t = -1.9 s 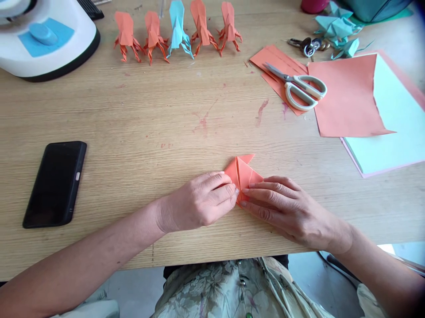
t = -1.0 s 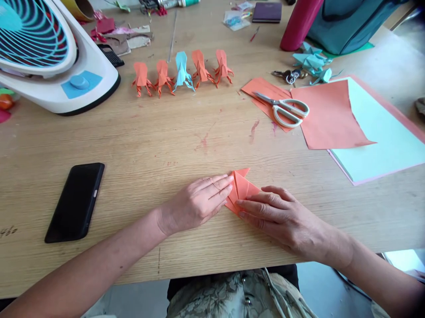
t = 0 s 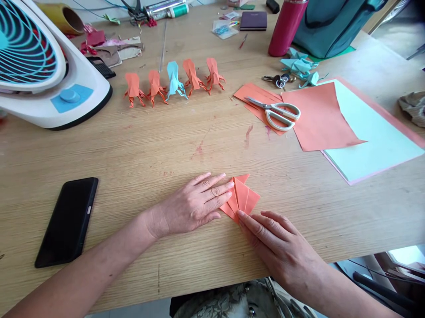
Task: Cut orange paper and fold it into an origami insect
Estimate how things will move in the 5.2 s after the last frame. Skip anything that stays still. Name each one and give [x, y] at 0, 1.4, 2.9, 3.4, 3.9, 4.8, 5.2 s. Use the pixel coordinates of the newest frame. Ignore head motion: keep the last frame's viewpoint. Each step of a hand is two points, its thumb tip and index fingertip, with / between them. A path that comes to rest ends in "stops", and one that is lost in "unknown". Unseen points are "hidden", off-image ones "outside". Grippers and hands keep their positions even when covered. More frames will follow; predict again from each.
left hand: [222, 215]/[232, 195] [228, 235]/[244, 209] [224, 223]/[242, 212] [213, 209]/[224, 197] [211, 205]/[224, 197] [220, 206]/[226, 191] [224, 207]/[226, 189]
right hand: [261, 246]/[242, 233] [281, 244]/[260, 227] [259, 245]/[241, 229] [257, 244]/[245, 236] [257, 244]/[242, 231] [257, 244]/[240, 229] [258, 242]/[243, 236]

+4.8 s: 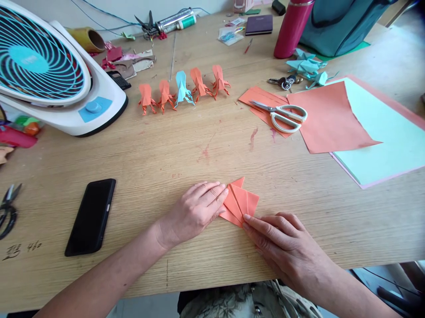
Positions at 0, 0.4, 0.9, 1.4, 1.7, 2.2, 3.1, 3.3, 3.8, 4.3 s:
left hand: [225, 208]/[230, 193] [229, 209]/[230, 191] [222, 197]/[228, 195] [233, 208]/[234, 196] [234, 218]/[233, 197] [246, 243]/[244, 207] [258, 270]/[247, 217] [260, 275]/[246, 218] [218, 218]/[223, 206] [217, 219]/[226, 208]
right hand: [261, 246]/[244, 231] [262, 244]/[247, 238] [262, 245]/[246, 231] [260, 245]/[245, 228] [261, 245]/[244, 230] [260, 246]/[244, 231] [240, 200]/[224, 195] [241, 205]/[226, 197] [241, 212]/[227, 202] [240, 214]/[229, 202]

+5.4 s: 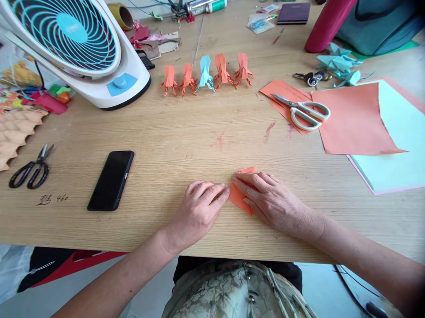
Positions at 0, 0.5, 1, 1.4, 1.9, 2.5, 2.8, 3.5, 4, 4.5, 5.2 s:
folded orange origami paper: [241, 190] [241, 190] [242, 190] [243, 191] [245, 194] [245, 192] [249, 195] [234, 168] [231, 161] [235, 154] [234, 157]
left hand: [220, 201]/[231, 192] [218, 203]/[230, 192] [222, 215]/[229, 192] [227, 227]/[235, 198] [229, 215]/[239, 196] [239, 185]/[238, 180] [244, 186]/[240, 182] [240, 150]/[225, 158] [231, 140]/[219, 153] [229, 142]/[220, 161] [222, 141]/[201, 160]
right hand: [247, 199]/[233, 184] [248, 198]/[235, 183] [248, 199]/[234, 184] [246, 199]/[234, 185] [249, 198]/[234, 180] [255, 183]/[253, 174] [256, 181]/[258, 165] [235, 169]/[250, 175] [226, 179]/[228, 193] [226, 176]/[226, 191] [228, 177]/[232, 194]

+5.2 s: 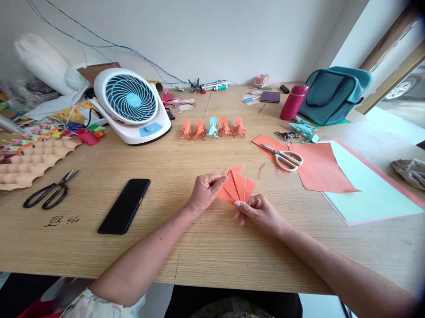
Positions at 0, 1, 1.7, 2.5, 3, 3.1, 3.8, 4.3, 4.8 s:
folded orange origami paper: [236, 187] [235, 191] [230, 204] [229, 215] [232, 201] [232, 199] [241, 188] [238, 188] [238, 194]
left hand: [228, 175]/[211, 189] [234, 180]/[226, 189] [237, 196]/[224, 199] [241, 207]/[231, 211] [236, 203]/[224, 204] [236, 202]/[231, 205] [230, 190]/[221, 196] [228, 189]/[219, 195] [230, 194]/[220, 198]
right hand: [232, 203]/[235, 220] [228, 210]/[235, 226] [236, 201]/[242, 211] [239, 200]/[245, 208] [242, 192]/[248, 201] [244, 192]/[251, 203] [255, 183]/[258, 194] [253, 183]/[253, 190] [252, 206]/[243, 187]

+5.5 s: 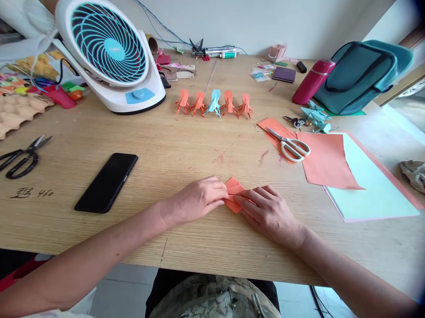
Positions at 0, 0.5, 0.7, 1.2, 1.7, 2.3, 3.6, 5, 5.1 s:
left hand: [224, 201]/[229, 203] [226, 203]/[227, 205] [224, 198]/[226, 204] [223, 193]/[223, 196] [221, 189]/[222, 195] [226, 194]/[221, 195] [219, 203]/[234, 196] [220, 234]/[234, 199] [221, 236]/[233, 198]
right hand: [243, 206]/[235, 200] [240, 205]/[238, 208] [238, 204]/[239, 210] [238, 199]/[241, 205] [239, 195]/[236, 198] [239, 196]/[237, 201] [245, 196]/[240, 202] [252, 213]/[239, 206] [251, 215]/[240, 208]

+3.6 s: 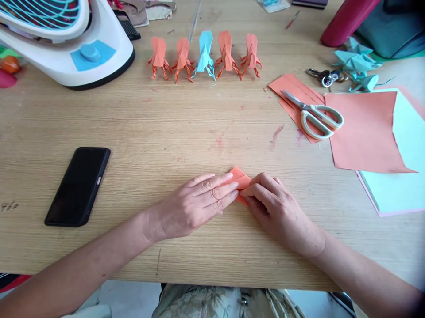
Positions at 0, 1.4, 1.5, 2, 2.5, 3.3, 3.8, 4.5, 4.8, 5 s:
folded orange origami paper: [238, 184] [238, 184] [239, 184] [234, 189] [234, 201] [235, 205] stops
left hand: [218, 206]/[238, 197] [222, 240]/[237, 197] [223, 244]/[237, 197] [237, 249]/[234, 201] [230, 207]/[242, 201] [231, 210]/[242, 194] [231, 209]/[242, 193] [229, 208]/[244, 197] [228, 209]/[245, 199] [231, 213]/[243, 201]
right hand: [251, 195]/[245, 201] [261, 215]/[244, 206] [260, 217]/[246, 209] [258, 221]/[248, 200] [252, 221]/[240, 203] [252, 215]/[237, 195] [258, 226]/[240, 205] [263, 236]/[247, 218] stops

